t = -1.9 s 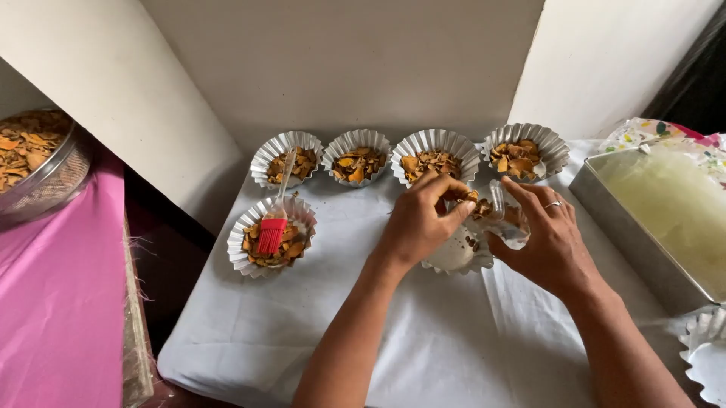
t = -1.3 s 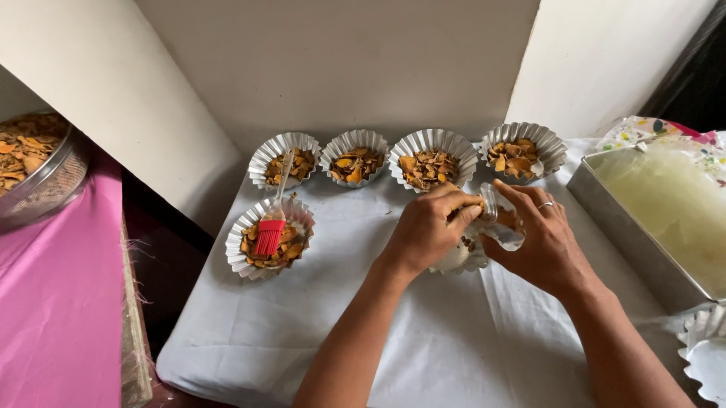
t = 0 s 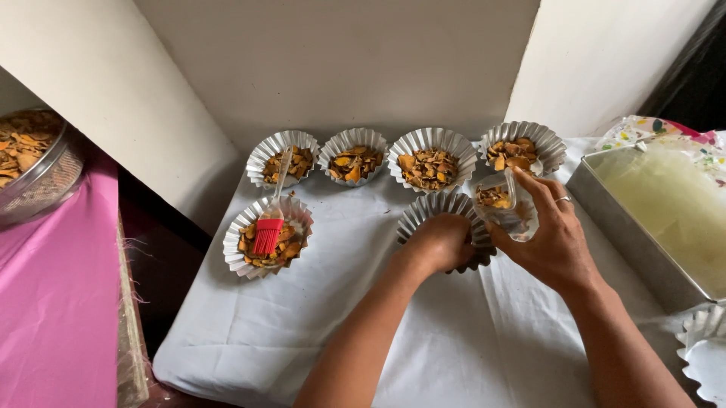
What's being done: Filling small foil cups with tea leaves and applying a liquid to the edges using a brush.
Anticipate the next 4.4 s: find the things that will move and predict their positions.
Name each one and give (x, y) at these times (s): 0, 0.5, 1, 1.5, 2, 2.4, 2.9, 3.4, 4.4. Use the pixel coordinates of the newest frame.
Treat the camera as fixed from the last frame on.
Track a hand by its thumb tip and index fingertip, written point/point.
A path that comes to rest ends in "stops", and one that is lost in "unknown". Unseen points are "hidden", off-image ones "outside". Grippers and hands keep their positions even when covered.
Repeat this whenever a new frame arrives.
small clear plastic bag of dried pieces: (506, 204) (504, 215) (504, 221) (508, 234) (510, 230) (507, 233) (514, 232) (514, 236) (511, 238)
left hand: (476, 249)/(482, 267) (484, 203)/(485, 187) (485, 212)/(484, 189) (493, 240)/(496, 220) (494, 222)/(496, 192) (498, 243)/(497, 235) (496, 237)/(497, 221) (497, 230)/(496, 218) (496, 215)/(492, 219)
right hand: (496, 231)/(516, 171) (485, 239)/(501, 176) (522, 203)/(522, 165) (524, 204)/(510, 200) (532, 198)/(520, 205) (519, 207)/(504, 213) (526, 200)/(512, 207) (522, 214)/(505, 202) (506, 209)/(501, 219)

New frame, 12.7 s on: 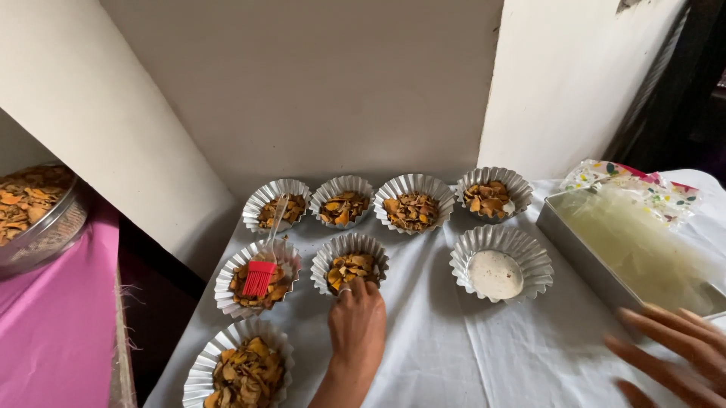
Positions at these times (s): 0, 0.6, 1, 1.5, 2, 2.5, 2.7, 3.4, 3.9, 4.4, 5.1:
red silicone brush with clear handle: (268, 252) (268, 252) (273, 239) (272, 234) (270, 222) (360, 246) (376, 246) (355, 241) (360, 241) (362, 248) (362, 247)
fluted foil cup of dried pieces: (349, 265) (425, 263) stops
wide fluted foil cup with white bottom: (500, 264) (523, 262) stops
left hand: (364, 300)/(362, 297) (439, 315)/(442, 285) (280, 241)/(267, 243) (275, 240)/(267, 250) (305, 221)/(301, 213) (396, 242)/(391, 240) (408, 243)/(399, 242) (382, 238)/(376, 239) (387, 237)/(380, 235) (396, 246)/(388, 245) (396, 244)/(384, 242)
right hand: (620, 379)/(610, 341) (550, 317)/(533, 280) (520, 302)/(520, 261) (517, 297)/(516, 266) (438, 264)/(436, 261) (443, 260)/(445, 260) (453, 257)/(455, 258) (452, 254)/(450, 252) (443, 258)/(441, 245) (491, 241)/(486, 229) (444, 273)/(443, 262)

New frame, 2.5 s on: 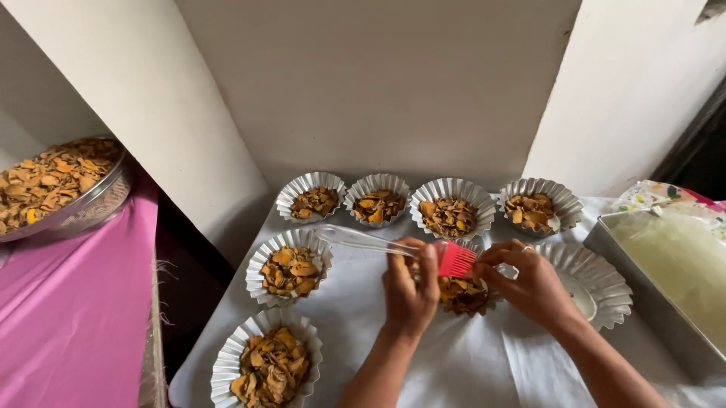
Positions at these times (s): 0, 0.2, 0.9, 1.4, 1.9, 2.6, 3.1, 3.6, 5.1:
red silicone brush with clear handle: (399, 248) (416, 250) (394, 242) (399, 243) (402, 251) stops
left hand: (433, 248)/(426, 245) (445, 250)/(434, 248) (418, 242)/(411, 243) (424, 241)/(415, 239) (433, 252)/(423, 250) (431, 249)/(418, 247) (437, 252)/(426, 249) (437, 248)/(422, 242) (434, 253)/(421, 252)
right hand: (477, 271)/(478, 272) (487, 269)/(489, 271) (485, 265)/(483, 263) (477, 269)/(476, 255) (534, 257)/(528, 244) (476, 284)/(475, 273) (552, 269)/(557, 269) (467, 298)/(467, 286) (470, 276)/(474, 273)

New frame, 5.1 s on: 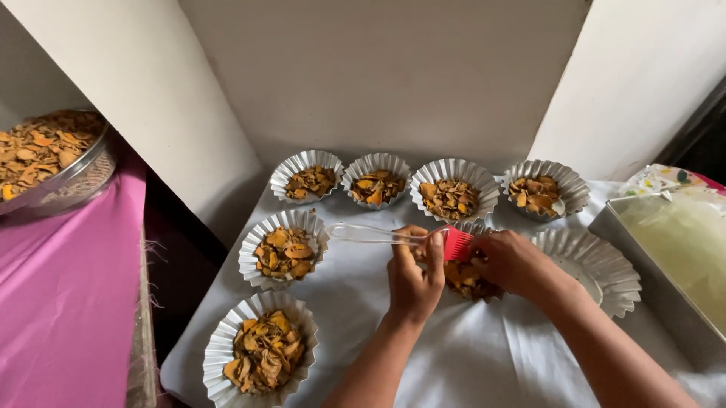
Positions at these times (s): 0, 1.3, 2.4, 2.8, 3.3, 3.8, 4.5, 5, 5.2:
red silicone brush with clear handle: (403, 238) (407, 238) (415, 248) (406, 246) (446, 257) (410, 243) (396, 256) (403, 243) (403, 243)
left hand: (437, 238)/(423, 237) (443, 242)/(432, 236) (451, 247)/(443, 237) (442, 242)/(430, 230) (481, 261)/(473, 256) (446, 244)/(437, 239) (434, 249)/(423, 245) (440, 242)/(431, 239) (440, 243)/(430, 237)
right hand: (472, 262)/(475, 259) (521, 258)/(518, 237) (579, 265)/(594, 288) (473, 290)/(478, 279) (504, 257)/(510, 261) (542, 252)/(538, 250) (498, 245)/(491, 240) (571, 264)/(564, 261) (552, 261)/(554, 263)

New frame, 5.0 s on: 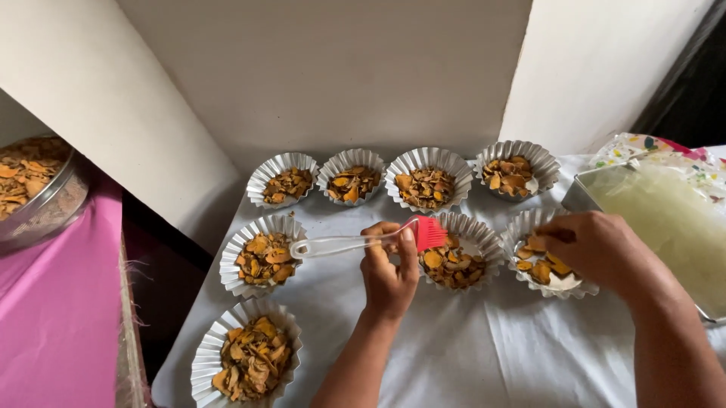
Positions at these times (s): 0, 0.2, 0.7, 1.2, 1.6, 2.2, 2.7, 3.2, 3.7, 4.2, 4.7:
red silicone brush with clear handle: (372, 240) (372, 240) (372, 238) (369, 239) (367, 238) (400, 246) (370, 241) (365, 239) (394, 259) (379, 245) (374, 258)
left hand: (407, 236)/(399, 233) (408, 236)/(399, 231) (408, 232)/(397, 228) (405, 231)/(393, 228) (404, 232)/(391, 228) (442, 242)/(429, 242) (408, 236)/(397, 233) (402, 228)/(391, 228) (432, 243)/(416, 239) (415, 236)/(404, 233) (414, 239)/(400, 235)
right hand: (540, 240)/(535, 238) (522, 239)/(525, 241) (465, 255)/(465, 248) (451, 275)/(463, 265) (452, 269)/(459, 264) (464, 229)/(462, 231) (484, 249)/(483, 246) (446, 257)/(446, 245) (473, 224)/(466, 219) (507, 238)/(499, 229) (474, 246)/(476, 241)

